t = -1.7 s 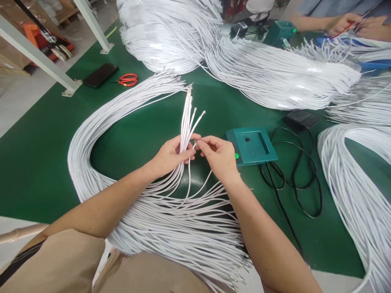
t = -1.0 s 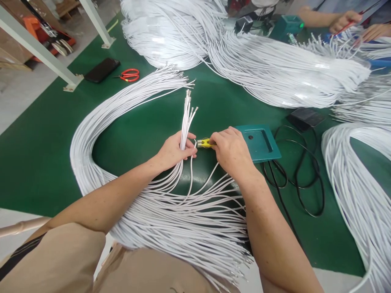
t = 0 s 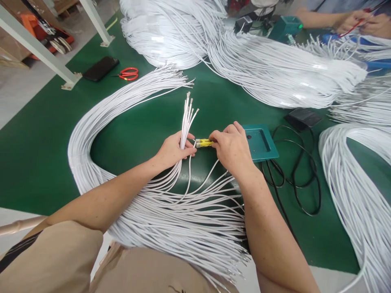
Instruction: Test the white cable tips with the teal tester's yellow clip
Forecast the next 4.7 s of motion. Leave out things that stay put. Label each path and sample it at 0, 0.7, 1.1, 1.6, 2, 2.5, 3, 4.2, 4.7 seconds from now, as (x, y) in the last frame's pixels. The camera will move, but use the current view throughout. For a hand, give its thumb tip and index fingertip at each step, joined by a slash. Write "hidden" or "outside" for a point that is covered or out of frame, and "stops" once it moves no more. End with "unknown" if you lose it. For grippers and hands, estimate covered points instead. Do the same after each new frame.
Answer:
bunch of white cables: (185, 132) (182, 128) (188, 131) (188, 133) (179, 126) (183, 129) (188, 129) (183, 129) (186, 131)
left hand: (197, 150)/(193, 140) (195, 147)/(195, 134) (199, 151)/(201, 133) (202, 154)/(200, 146) (193, 139)/(186, 134) (199, 148)/(189, 141) (201, 150)/(191, 145) (196, 145)/(195, 134) (197, 148)/(195, 138)
right hand: (218, 140)/(210, 141) (219, 134)/(213, 129) (200, 141)/(199, 146) (206, 140)/(206, 137) (192, 148)/(196, 153) (198, 136)/(199, 140) (207, 127)/(200, 139) (212, 139)/(208, 139) (218, 141)/(210, 145)

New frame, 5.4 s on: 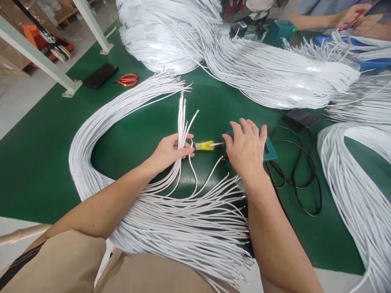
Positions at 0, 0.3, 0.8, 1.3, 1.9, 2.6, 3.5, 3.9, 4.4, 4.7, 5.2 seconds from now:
bunch of white cables: (181, 133) (183, 135) (183, 137) (186, 141) (181, 132) (185, 136) (181, 136) (184, 137) (186, 138) (184, 136) (182, 136)
left hand: (195, 150)/(193, 137) (197, 151)/(195, 143) (194, 150)/(193, 143) (200, 157)/(195, 152) (198, 148)/(191, 143) (199, 153)/(187, 150) (194, 148)/(195, 139) (196, 149)/(196, 141) (197, 152)/(196, 144) (195, 151)/(193, 144) (195, 149)/(194, 140)
right hand: (227, 134)/(230, 123) (199, 153)/(194, 154) (214, 191)/(209, 192) (216, 222)/(212, 227) (193, 142)/(194, 143) (202, 134)/(196, 145) (199, 145)/(195, 151) (214, 146)/(210, 148) (214, 142)/(213, 141) (227, 135)/(230, 125) (210, 140)/(203, 141)

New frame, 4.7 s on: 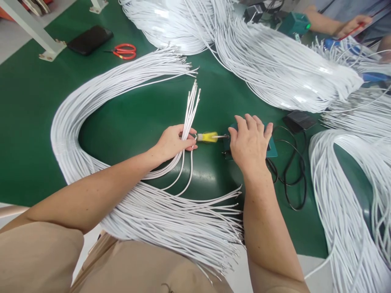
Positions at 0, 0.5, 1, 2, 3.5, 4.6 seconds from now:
single white cable: (192, 168) (193, 169) (208, 169) hidden hidden hidden
left hand: (198, 142)/(196, 134) (200, 139)/(198, 130) (199, 143)/(200, 134) (205, 147)/(196, 134) (202, 146)/(201, 144) (201, 144)/(202, 131)
right hand: (233, 128)/(236, 118) (217, 132)/(209, 132) (222, 126)/(206, 160) (210, 127)/(206, 139) (206, 132)/(207, 139) (209, 137)/(204, 143)

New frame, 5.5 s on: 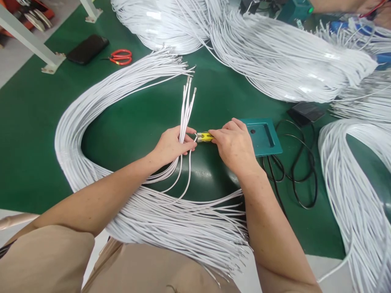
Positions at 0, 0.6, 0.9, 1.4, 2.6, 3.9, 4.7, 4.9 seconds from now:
bunch of white cables: (183, 128) (180, 124) (187, 127) (189, 127) (186, 125) (189, 127) stops
single white cable: (189, 172) (189, 172) (194, 174) (227, 191) stops
single white cable: hidden hidden hidden hidden (195, 170) (196, 173) (197, 178) (196, 175)
left hand: (196, 145)/(195, 134) (196, 142)/(194, 131) (202, 149)/(199, 142) (197, 150)/(201, 142) (202, 142)/(197, 135) (203, 145)/(201, 131) (203, 148)/(204, 126) (204, 146)/(205, 126)
right hand: (217, 136)/(210, 136) (229, 127)/(233, 113) (209, 134)/(204, 135) (224, 139)/(224, 168) (206, 134)/(202, 136) (207, 135)/(204, 136) (211, 129)/(204, 140) (212, 128)/(204, 138)

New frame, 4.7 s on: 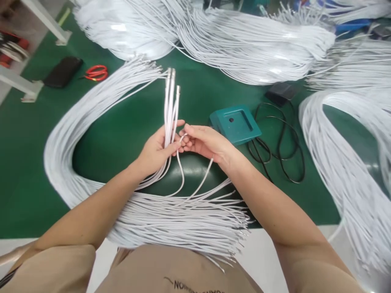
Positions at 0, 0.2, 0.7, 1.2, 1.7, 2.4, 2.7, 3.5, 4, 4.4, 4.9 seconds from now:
bunch of white cables: (170, 129) (169, 127) (172, 128) (169, 127) (168, 126) (167, 126) (168, 129) (168, 128) (170, 130) (165, 127) (164, 123)
yellow tester clip: (193, 129) (193, 129) (193, 129) hidden hidden (186, 132) (187, 131) (189, 133) stops
single white cable: (183, 173) (181, 170) (183, 170) (182, 171) (177, 171) (178, 169) (179, 170) (182, 168) (184, 168) (181, 167) (189, 152)
left hand: (184, 143)/(182, 123) (184, 141)/(183, 123) (184, 142)/(186, 128) (184, 142)/(182, 131) (181, 140)/(182, 130) (181, 140)/(180, 129) (180, 141)/(181, 133) (181, 141)/(179, 131) (184, 141)/(180, 132) (179, 139)/(176, 129) (173, 129)/(176, 129)
right hand: (184, 124)/(182, 135) (186, 123)/(183, 134) (187, 129)/(186, 138) (182, 136)/(182, 135) (186, 136)/(187, 141) (187, 130)/(186, 132) (187, 138)/(188, 144) (198, 131)/(193, 131) (201, 125)/(198, 114) (204, 122)/(203, 109) (178, 180)/(185, 186)

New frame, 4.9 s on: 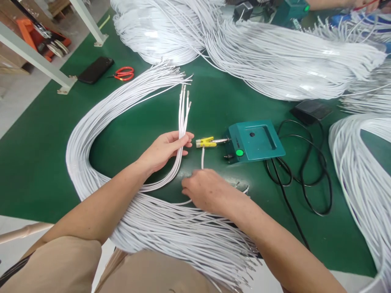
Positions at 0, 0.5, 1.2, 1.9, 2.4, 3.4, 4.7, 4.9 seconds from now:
bunch of white cables: (182, 130) (180, 130) (184, 135) (186, 137) (189, 136) (185, 137) (182, 132) (181, 131)
single white cable: hidden (191, 173) (195, 180) (199, 182) (197, 179) (196, 179) (193, 195) (201, 158)
left hand: (191, 137)/(193, 137) (195, 148)/(189, 143) (200, 158)/(188, 147) (203, 159)/(189, 150) (202, 155)/(201, 139) (198, 152)/(195, 140) (195, 147)/(194, 141) (192, 137)/(194, 138)
right hand: (187, 190)/(194, 197) (193, 151)/(200, 158) (196, 143)/(199, 148) (201, 137)/(201, 152) (200, 140)/(199, 147) (217, 143)/(211, 143) (188, 171)/(191, 178) (188, 187)/(194, 192)

